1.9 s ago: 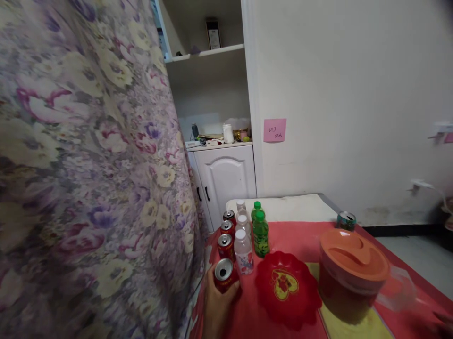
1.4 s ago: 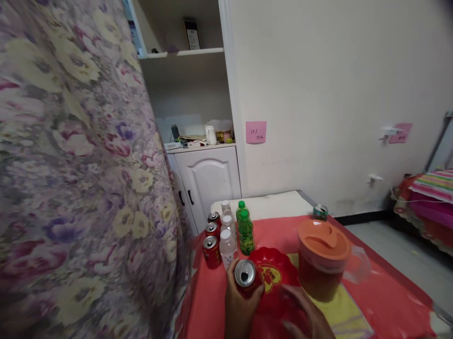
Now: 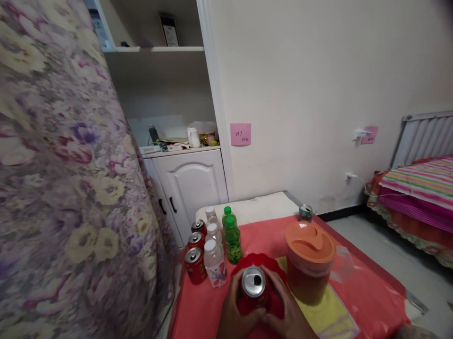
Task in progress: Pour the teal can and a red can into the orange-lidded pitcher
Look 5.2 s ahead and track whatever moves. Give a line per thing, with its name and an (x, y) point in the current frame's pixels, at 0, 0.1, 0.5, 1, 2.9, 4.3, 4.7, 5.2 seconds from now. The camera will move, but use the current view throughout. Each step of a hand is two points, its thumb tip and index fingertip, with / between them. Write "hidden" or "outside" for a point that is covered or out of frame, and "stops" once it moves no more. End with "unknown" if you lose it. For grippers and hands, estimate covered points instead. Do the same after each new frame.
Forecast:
orange-lidded pitcher: (309, 261) (309, 261) (309, 261) (309, 261) hidden (306, 284) (308, 284) (310, 283)
left hand: (264, 310)/(246, 272) (263, 310)/(245, 271) (265, 309)/(247, 271) (259, 298)/(243, 269) (263, 306)/(250, 267) (266, 315)/(255, 269) stops
right hand: (261, 314)/(261, 270) (259, 312)/(260, 272) (259, 313)/(258, 274) (311, 324)/(301, 299) unknown

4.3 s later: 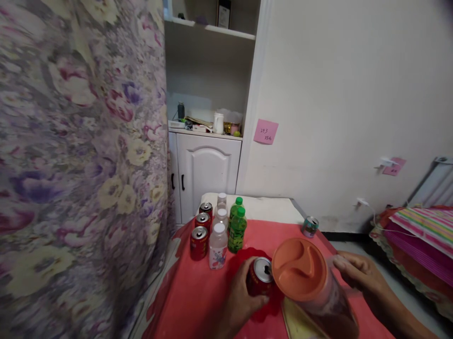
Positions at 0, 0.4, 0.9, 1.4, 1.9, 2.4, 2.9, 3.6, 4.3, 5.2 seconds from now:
right hand: (333, 257)/(353, 277) (337, 256)/(357, 276) (338, 253)/(359, 273) (340, 252)/(362, 274) (338, 251)/(360, 274) (337, 250)/(359, 272) (338, 252)/(357, 272) (335, 251)/(356, 272) stops

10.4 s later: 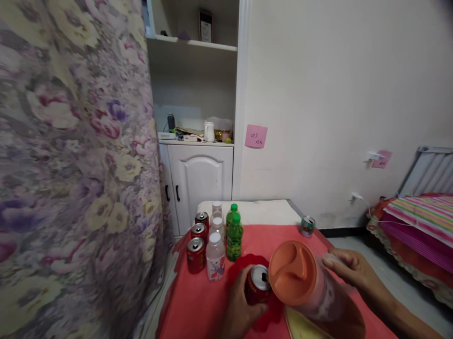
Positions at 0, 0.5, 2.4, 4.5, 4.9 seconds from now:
red drink can: (258, 284) (258, 284) (258, 286) (253, 280) (248, 275)
orange-lidded pitcher: (314, 288) (313, 287) (312, 291) hidden (311, 268)
left hand: (260, 311)/(254, 268) (261, 312)/(255, 267) (263, 313)/(257, 268) (261, 294)/(247, 265) (258, 286)/(244, 259)

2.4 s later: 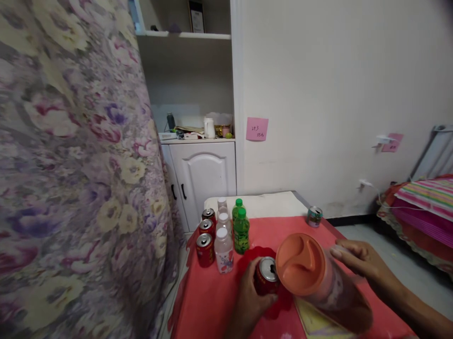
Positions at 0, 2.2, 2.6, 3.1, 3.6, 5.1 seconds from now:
red drink can: (267, 277) (261, 272) (257, 267) (254, 264) (260, 270) (269, 279)
orange-lidded pitcher: (321, 281) hidden (319, 257) stops
left hand: (273, 302)/(264, 260) (270, 284)/(255, 257) (266, 277)/(251, 252) (264, 273)/(249, 248) (270, 283)/(256, 255) (276, 305)/(263, 260)

